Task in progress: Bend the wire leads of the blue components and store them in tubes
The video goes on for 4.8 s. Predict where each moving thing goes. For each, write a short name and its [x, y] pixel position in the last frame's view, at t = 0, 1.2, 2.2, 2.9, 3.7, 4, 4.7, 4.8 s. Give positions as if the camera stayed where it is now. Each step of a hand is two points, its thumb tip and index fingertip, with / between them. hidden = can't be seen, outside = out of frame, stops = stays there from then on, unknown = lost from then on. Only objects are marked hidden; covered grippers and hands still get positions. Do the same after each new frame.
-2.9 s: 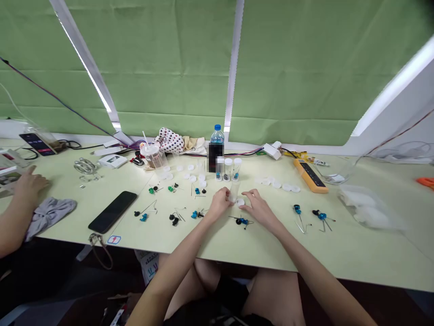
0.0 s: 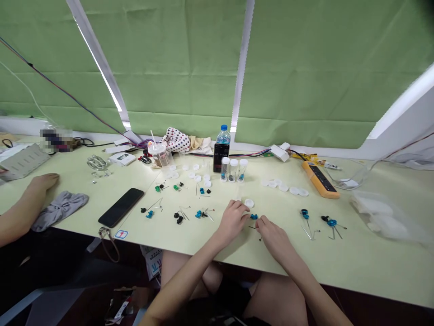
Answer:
blue component with wire leads: [254, 216] [244, 201] [245, 205] [246, 203] [245, 206] [240, 206] [237, 210] [237, 210]
left hand: [249, 216]/[251, 214] [246, 206]/[250, 201] [250, 210]/[249, 204] [246, 204]/[249, 202] [246, 209]/[248, 207] [241, 208]/[241, 207] [236, 211]/[239, 211] [236, 211]/[239, 211]
right hand: [263, 229]/[259, 231] [258, 196]/[256, 197] [260, 201]/[254, 203] [258, 201]/[253, 202] [254, 208]/[250, 195] [307, 197]/[300, 186] [330, 209]/[324, 207] [328, 209]/[322, 208]

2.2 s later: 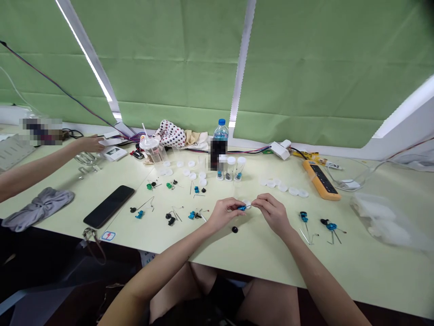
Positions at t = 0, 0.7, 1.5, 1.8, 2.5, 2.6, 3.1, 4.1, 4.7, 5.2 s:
blue component with wire leads: [242, 208] [243, 206] [241, 210] [236, 209] [233, 213] [233, 214] [231, 210] [236, 214] [236, 218] [232, 220]
left hand: [246, 214]/[246, 207] [242, 208]/[246, 205] [242, 213]/[244, 211] [237, 212]/[238, 210] [232, 215]/[235, 214] [231, 214]/[235, 214] [230, 211]/[233, 210] [237, 216]/[239, 212] [239, 222]/[239, 219] [231, 223]/[237, 221]
right hand: [258, 205]/[252, 206] [256, 204]/[251, 205] [252, 212]/[247, 198] [311, 204]/[303, 191] [332, 214]/[325, 211] [330, 214]/[323, 212] [306, 214]/[301, 212] [252, 201]/[246, 188] [249, 206]/[247, 206] [235, 214]/[233, 218]

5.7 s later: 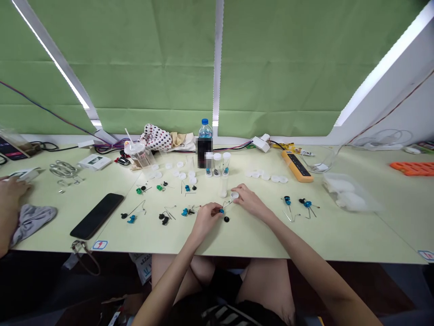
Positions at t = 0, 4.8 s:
white round tube lid: [235, 195] [248, 201]
left hand: [222, 215]/[224, 209] [232, 271]/[233, 273]
right hand: [237, 198]/[233, 192] [292, 193]/[288, 190]

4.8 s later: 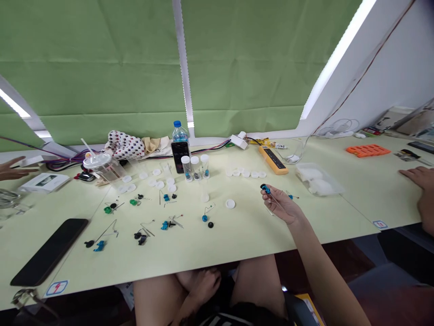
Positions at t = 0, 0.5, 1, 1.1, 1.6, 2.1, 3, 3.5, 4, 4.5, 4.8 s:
blue component with wire leads: [266, 189] [267, 195] [263, 190] [269, 186] [266, 192] [267, 207] [256, 207] [236, 210] [228, 207] [235, 201] [234, 203]
left hand: [223, 279]/[224, 281] [220, 283]/[223, 287] [249, 293]/[250, 290] [252, 282]/[255, 279] [264, 208]/[267, 214] [253, 202]/[253, 207] [258, 214]/[260, 204] [239, 215]/[240, 206] [230, 213]/[233, 205] [237, 206]/[238, 198] [237, 208]/[237, 200]
right hand: [269, 191]/[265, 188] [271, 198]/[263, 190] [266, 191]/[266, 187] [272, 189]/[272, 184] [269, 195]/[270, 190] [265, 210]/[262, 203] [262, 209]/[257, 205] unknown

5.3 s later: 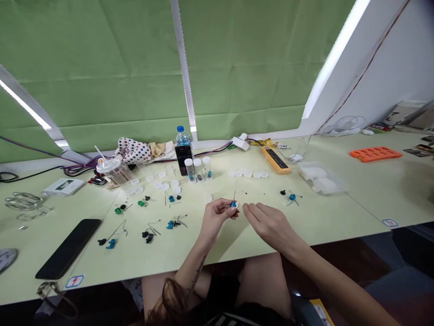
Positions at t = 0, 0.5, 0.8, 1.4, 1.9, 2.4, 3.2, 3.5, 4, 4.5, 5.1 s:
blue component with wire leads: [233, 205] [237, 216] [238, 219] [239, 214] [239, 214] [238, 212] stops
left hand: [237, 208]/[237, 204] [239, 210]/[241, 211] [244, 211]/[244, 216] [248, 212]/[248, 215] [248, 212]/[248, 216] [248, 213]/[246, 216] [245, 212]/[245, 214] [246, 213]/[244, 214] [245, 212]/[244, 214] [245, 213]/[244, 215] [244, 211]/[242, 212]
right hand: [252, 214]/[242, 211] [256, 224]/[241, 220] [258, 225]/[247, 224] [259, 209]/[260, 228] [259, 223]/[253, 220] [259, 221]/[250, 218] [254, 215]/[253, 221] [260, 211]/[253, 217] [256, 220]/[248, 216] [258, 221]/[250, 219] [256, 217]/[250, 215]

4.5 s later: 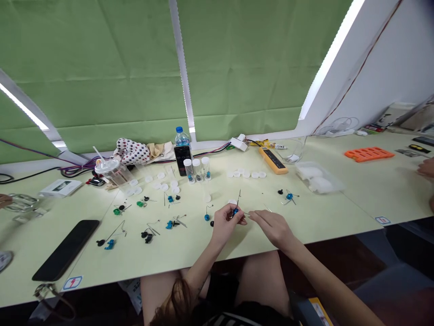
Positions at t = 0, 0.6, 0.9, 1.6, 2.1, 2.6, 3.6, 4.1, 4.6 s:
blue component with wire leads: [235, 212] [235, 209] [234, 209] [236, 210] [237, 208] [239, 200] [238, 187] stops
thin metal wire lead: [245, 214] [245, 210] [247, 212] [247, 212] [257, 195] [243, 186] hidden hidden hidden
left hand: [244, 212]/[242, 214] [243, 210]/[241, 211] [242, 210]/[240, 211] [244, 211]/[241, 211] [243, 210]/[243, 208] [240, 199]/[242, 198] [239, 187]/[240, 187] [240, 189]/[241, 188] [236, 186]/[235, 186]
right hand: [256, 219]/[249, 217] [254, 215]/[248, 213] [257, 214]/[249, 213] [257, 216]/[249, 213] [261, 200]/[258, 204] [248, 186]/[249, 188] [244, 188]/[239, 189] [243, 182]/[242, 189] [244, 184]/[247, 188]

